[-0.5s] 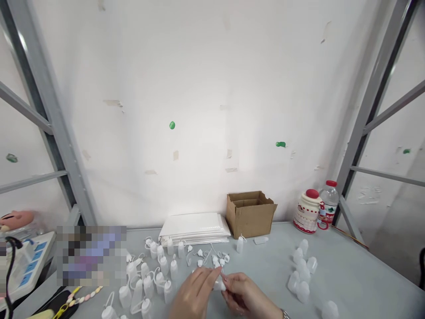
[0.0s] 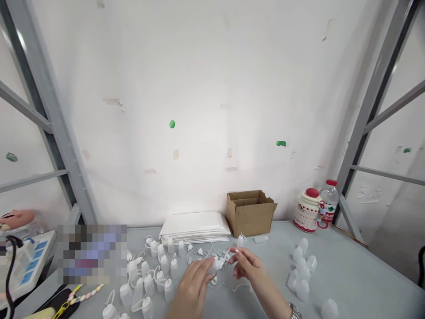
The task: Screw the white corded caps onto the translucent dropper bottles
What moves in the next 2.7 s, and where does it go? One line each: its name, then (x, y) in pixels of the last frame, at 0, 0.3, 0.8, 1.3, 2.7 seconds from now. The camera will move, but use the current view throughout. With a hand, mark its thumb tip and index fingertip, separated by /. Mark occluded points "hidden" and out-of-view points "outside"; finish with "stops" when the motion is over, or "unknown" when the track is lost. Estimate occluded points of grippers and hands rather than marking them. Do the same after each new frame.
translucent dropper bottle: (212, 269) (214, 270) (215, 270) (222, 274) (225, 276)
white corded cap: (218, 263) (220, 262) (220, 263) (225, 267) (228, 270)
left hand: (207, 275)/(216, 258) (209, 275)/(215, 257) (214, 269)/(214, 256) (218, 279)/(222, 268) (220, 282)/(224, 271)
right hand: (236, 249)/(228, 252) (232, 254)/(226, 251) (238, 250)/(231, 253) (235, 254)/(235, 264) (233, 259)/(233, 267)

